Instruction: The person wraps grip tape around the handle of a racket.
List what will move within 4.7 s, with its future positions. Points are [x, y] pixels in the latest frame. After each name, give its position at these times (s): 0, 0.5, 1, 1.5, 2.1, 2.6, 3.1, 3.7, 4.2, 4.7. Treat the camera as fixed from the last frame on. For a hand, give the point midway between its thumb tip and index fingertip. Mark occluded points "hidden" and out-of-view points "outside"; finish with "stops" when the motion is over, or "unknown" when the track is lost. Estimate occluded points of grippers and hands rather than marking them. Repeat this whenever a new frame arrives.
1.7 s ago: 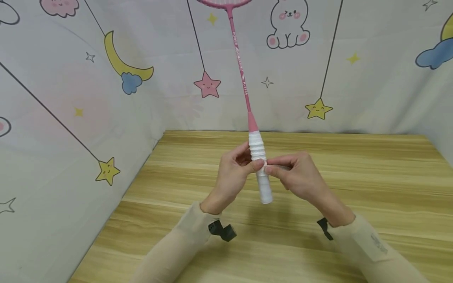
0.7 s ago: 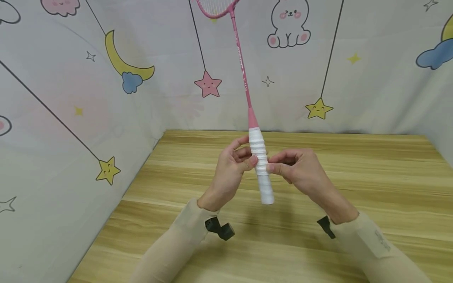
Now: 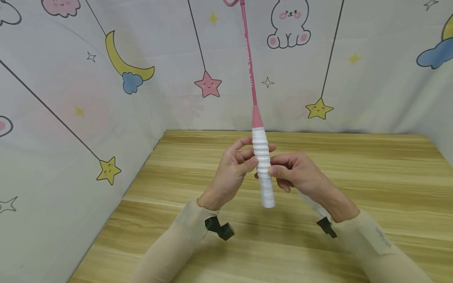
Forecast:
white grip tape: [311, 204] [313, 206] [283, 167] [317, 208] [314, 206] [311, 204] [314, 211] [316, 214] [320, 215] [321, 217]

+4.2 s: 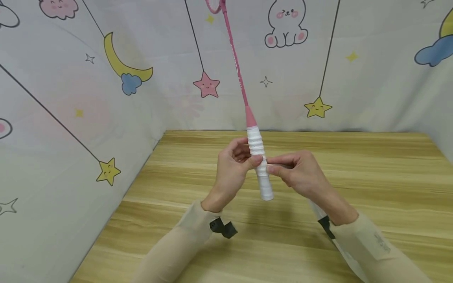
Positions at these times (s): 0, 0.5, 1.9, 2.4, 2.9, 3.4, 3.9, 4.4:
white grip tape: [319, 214] [320, 215] [316, 226] [314, 231] [319, 233] [319, 234] [314, 234] [312, 232]

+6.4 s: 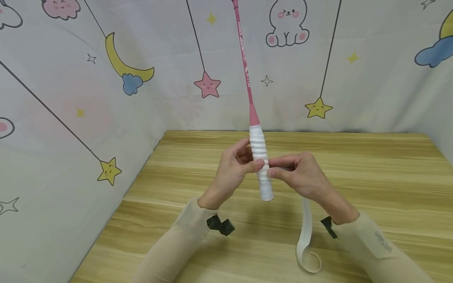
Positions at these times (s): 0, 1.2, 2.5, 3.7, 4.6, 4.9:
white grip tape: [306, 230] [303, 227] [296, 221] [295, 219] [290, 214] [289, 213]

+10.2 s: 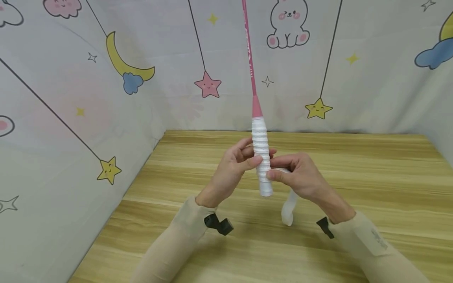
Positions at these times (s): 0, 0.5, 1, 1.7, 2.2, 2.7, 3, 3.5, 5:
pink badminton racket: [256, 106] [255, 108] [252, 107] [251, 108] [250, 106] [250, 107] [255, 105] [251, 106] [245, 106]
white grip tape: [290, 205] [289, 204] [297, 206] [296, 204] [296, 202] [292, 200] [291, 199] [295, 201] [296, 198]

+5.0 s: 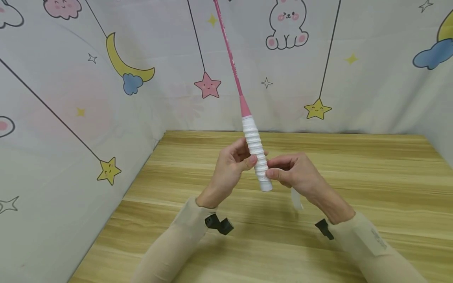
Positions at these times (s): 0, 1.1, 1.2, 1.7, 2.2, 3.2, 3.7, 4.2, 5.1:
pink badminton racket: [244, 106] [251, 102] [251, 103] [247, 104] [246, 104] [249, 101] [253, 102] [250, 102] [241, 103]
white grip tape: [296, 198] [294, 198] [295, 198] [296, 200] [301, 201] [295, 198] [278, 171] [262, 173] [262, 174]

